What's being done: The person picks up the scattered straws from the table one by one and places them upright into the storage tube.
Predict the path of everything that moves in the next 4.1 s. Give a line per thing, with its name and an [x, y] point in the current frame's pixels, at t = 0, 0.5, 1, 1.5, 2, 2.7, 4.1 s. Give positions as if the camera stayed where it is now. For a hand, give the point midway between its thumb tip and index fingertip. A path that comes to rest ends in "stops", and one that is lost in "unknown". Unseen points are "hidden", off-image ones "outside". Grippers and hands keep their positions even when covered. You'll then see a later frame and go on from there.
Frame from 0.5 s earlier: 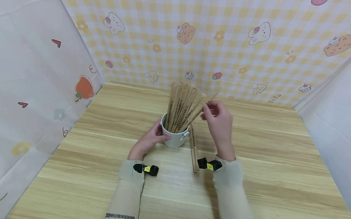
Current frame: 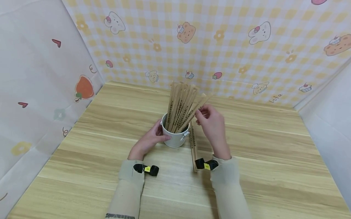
straw in brown paper wrapper: [195, 142] [195, 142] [195, 142] [195, 142] [195, 142] [195, 142] [201, 126]
right hand: [196, 111] [192, 114] [191, 116] [192, 118] [192, 124] [191, 133] [202, 117]

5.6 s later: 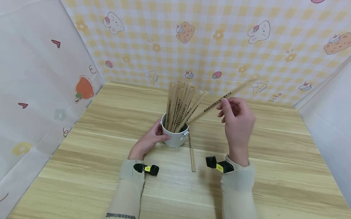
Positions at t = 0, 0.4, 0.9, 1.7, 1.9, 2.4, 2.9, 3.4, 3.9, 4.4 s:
straw in brown paper wrapper: [223, 99] [212, 102] [198, 107] [190, 112] stops
straw in brown paper wrapper: [191, 145] [191, 145] [191, 145] [191, 145] [191, 145] [191, 145] [191, 144] [194, 141] [208, 126] [227, 106]
right hand: [223, 101] [213, 103] [198, 108] [195, 112] [197, 112] [193, 121] [190, 128] [190, 133] [208, 114] [230, 101]

